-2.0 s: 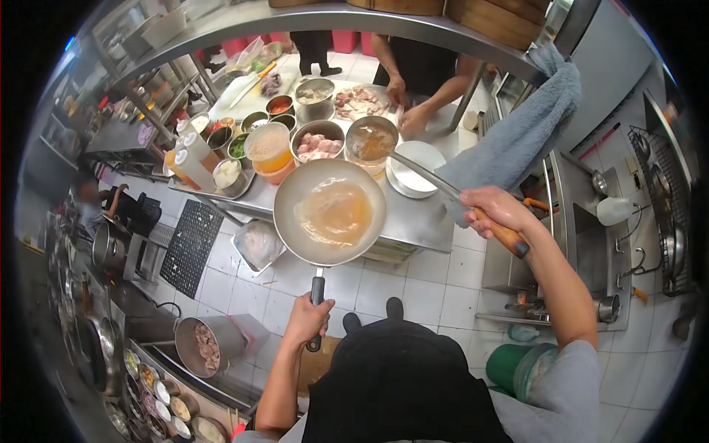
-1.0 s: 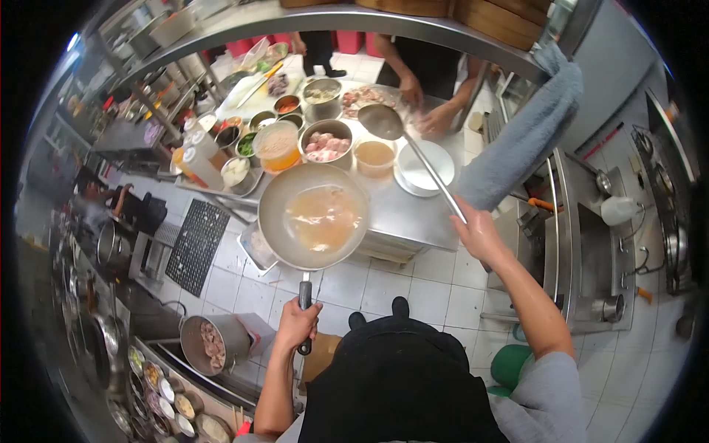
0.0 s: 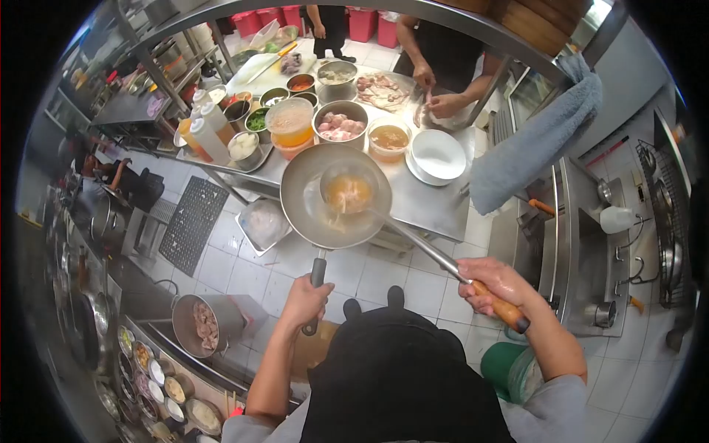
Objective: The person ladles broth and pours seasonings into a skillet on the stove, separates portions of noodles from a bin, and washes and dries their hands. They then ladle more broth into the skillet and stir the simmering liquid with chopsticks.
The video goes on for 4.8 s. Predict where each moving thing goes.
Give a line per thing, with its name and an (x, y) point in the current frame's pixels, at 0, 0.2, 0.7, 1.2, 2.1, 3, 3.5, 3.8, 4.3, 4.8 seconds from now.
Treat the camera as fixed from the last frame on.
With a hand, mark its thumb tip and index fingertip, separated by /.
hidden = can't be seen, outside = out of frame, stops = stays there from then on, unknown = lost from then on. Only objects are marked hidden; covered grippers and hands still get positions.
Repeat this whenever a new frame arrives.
silver frying pan with black handle: (336, 197) (341, 195) (344, 194) (337, 194) (329, 195) (328, 206) (333, 213) (375, 234) (504, 286) (545, 293)
long steel ladle with wooden handle: (421, 244) (443, 215) (460, 159) (452, 165) (411, 255) (447, 169) (442, 171) (491, 233) (562, 344) (569, 343)
left hand: (332, 285)/(324, 289) (336, 283)/(326, 287) (340, 285)/(331, 289) (332, 286)/(323, 292) (324, 281)/(314, 288) (317, 296)/(308, 301) (322, 308)/(312, 314) (351, 332)/(340, 338) (460, 353)/(450, 356) (499, 345)/(491, 345)
right hand: (462, 268)/(464, 280) (481, 239)/(473, 246) (475, 182)/(476, 190) (467, 202)/(467, 184) (447, 282)/(436, 283) (458, 192)/(455, 194) (456, 220)/(460, 196) (504, 286)/(510, 261) (556, 401)/(563, 383) (563, 384)/(568, 368)

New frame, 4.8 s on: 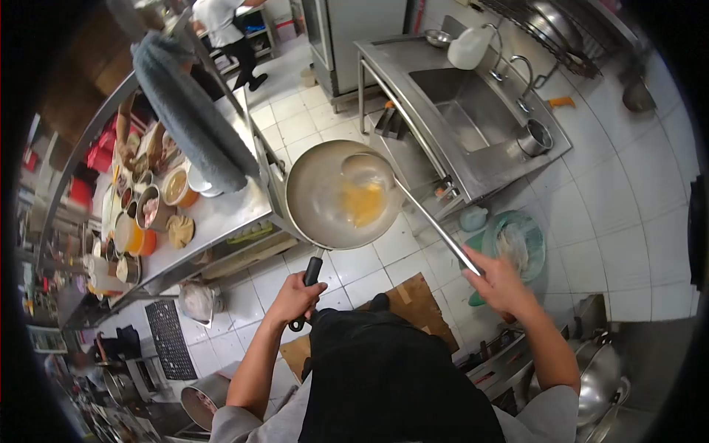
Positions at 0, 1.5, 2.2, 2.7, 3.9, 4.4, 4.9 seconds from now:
silver frying pan with black handle: (343, 195) (218, 265) (357, 203) (481, 88) (545, 255) (505, 414) (501, 431)
long steel ladle with wooden handle: (430, 219) (187, 191) (434, 241) (551, 198) (447, 359) (313, 422) outside
left hand: (326, 285)/(314, 292) (211, 345)/(206, 349) (325, 278)/(312, 287) (431, 127)/(424, 126) (474, 217)/(470, 209) (482, 381)/(482, 375) (486, 405)/(484, 399)
right hand: (469, 273)/(465, 248) (210, 217)/(209, 195) (477, 319)/(480, 289) (541, 258)/(552, 247) (411, 367)/(419, 369) (294, 397)/(296, 398) outside

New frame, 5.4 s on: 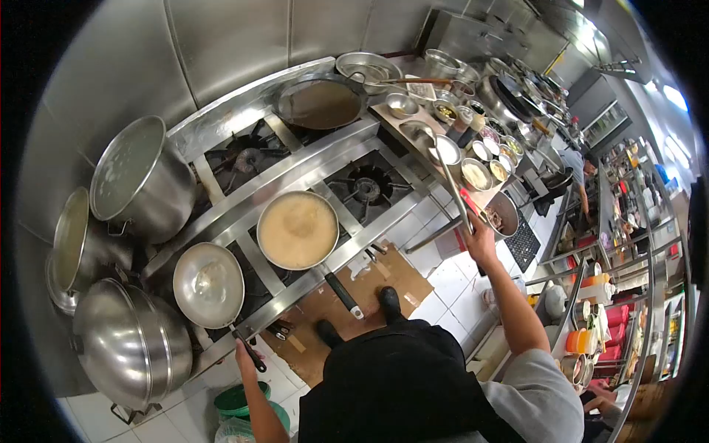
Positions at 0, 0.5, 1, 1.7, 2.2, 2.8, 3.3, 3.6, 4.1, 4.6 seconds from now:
long steel ladle with wooden handle: (449, 181) (435, 132) (429, 137) stops
long wooden chopstick: hidden hidden hidden hidden (487, 230) (422, 220) (269, 277) (266, 296) (262, 298) (273, 311)
long wooden chopstick: hidden hidden hidden hidden (489, 230) (425, 217) (371, 214) (351, 218) (360, 200) (364, 225)
left hand: (238, 340)/(251, 344) (264, 393)/(262, 401) (312, 371)/(312, 381) (494, 215)/(492, 202) (485, 211)/(475, 200) (455, 223)/(458, 225) (272, 281)/(271, 284) (273, 281)/(271, 279) (269, 280)/(268, 282) (283, 291)/(282, 294)
right hand: (465, 230)/(468, 212) (447, 157)/(449, 144) (467, 171)/(468, 175) (480, 219)/(480, 215) (510, 246)/(507, 249) (486, 251)/(480, 254) (410, 217)/(394, 209) (358, 219)/(356, 219) (379, 195)/(371, 194) (379, 220)/(370, 220)

